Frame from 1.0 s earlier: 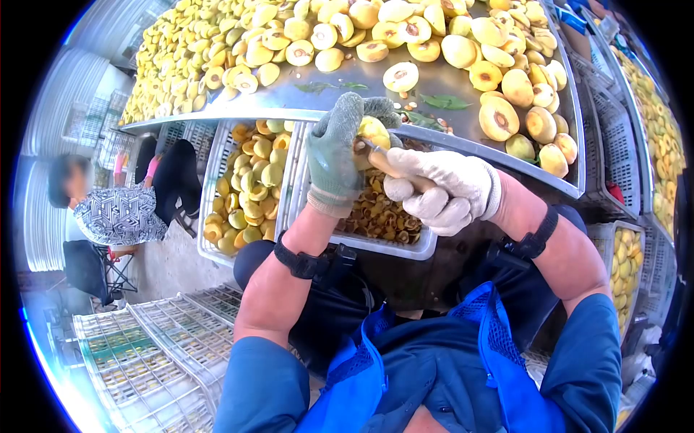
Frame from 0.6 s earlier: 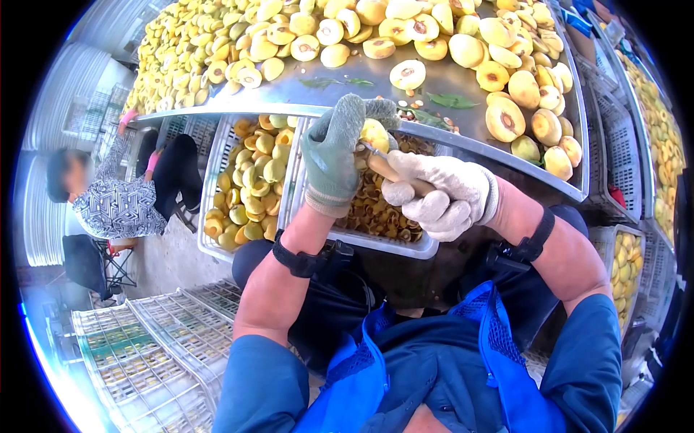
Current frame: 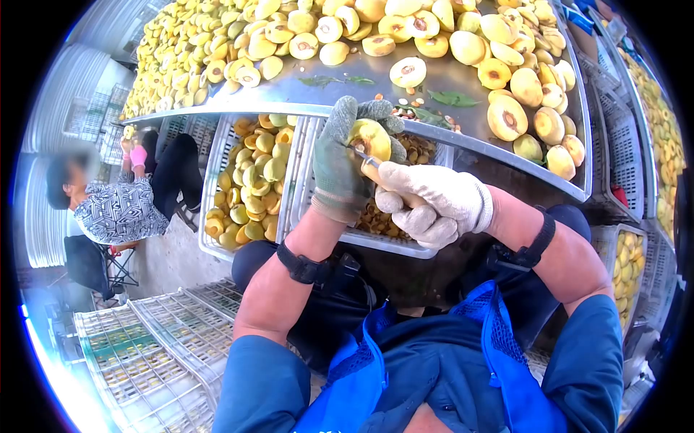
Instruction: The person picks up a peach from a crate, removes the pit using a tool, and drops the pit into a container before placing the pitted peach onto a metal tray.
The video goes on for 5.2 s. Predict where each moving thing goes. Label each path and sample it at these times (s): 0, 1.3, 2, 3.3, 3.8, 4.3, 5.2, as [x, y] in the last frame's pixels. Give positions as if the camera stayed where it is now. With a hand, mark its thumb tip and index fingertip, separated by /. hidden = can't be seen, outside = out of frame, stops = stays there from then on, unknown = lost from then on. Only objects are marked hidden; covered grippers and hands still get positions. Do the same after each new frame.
wooden-handled pitting tool: [377, 174] [421, 56] [390, 54] [390, 125] [379, 133] [379, 135] [384, 144]
yellow peach half: [408, 73] [403, 71] [361, 89] [364, 106] [367, 105] [369, 107] [378, 113]
left hand: [341, 101]/[385, 113] [343, 103]/[332, 98] [349, 62]/[379, 71] [332, 86]/[364, 83] [349, 92]/[363, 88] [343, 96]/[359, 85] [348, 92]/[367, 85]
right hand: [379, 162]/[397, 206] [408, 69]/[433, 64] [381, 73]/[389, 61] [383, 140]/[397, 138] [373, 148]/[388, 145] [377, 154]/[394, 151] [373, 160]/[390, 166]

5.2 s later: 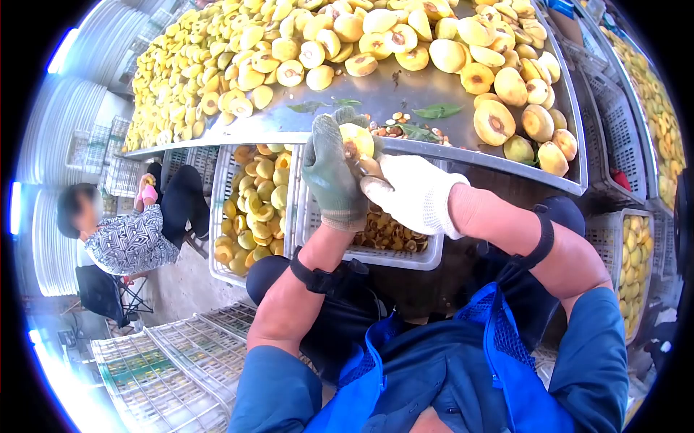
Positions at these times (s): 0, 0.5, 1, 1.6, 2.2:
wooden-handled pitting tool: [370, 168] [367, 168] [367, 168] [353, 184] [382, 189]
yellow peach half: [356, 143] [352, 145] [355, 145] [335, 152] hidden
left hand: [328, 123]/[347, 113] [348, 129]/[347, 120] [340, 128]/[352, 116] [305, 135]/[333, 126] [344, 163]/[342, 148]
right hand: [360, 186]/[378, 188] [357, 190]/[378, 214] [365, 189]/[383, 207] [348, 203]/[362, 215] [381, 199]/[405, 200]

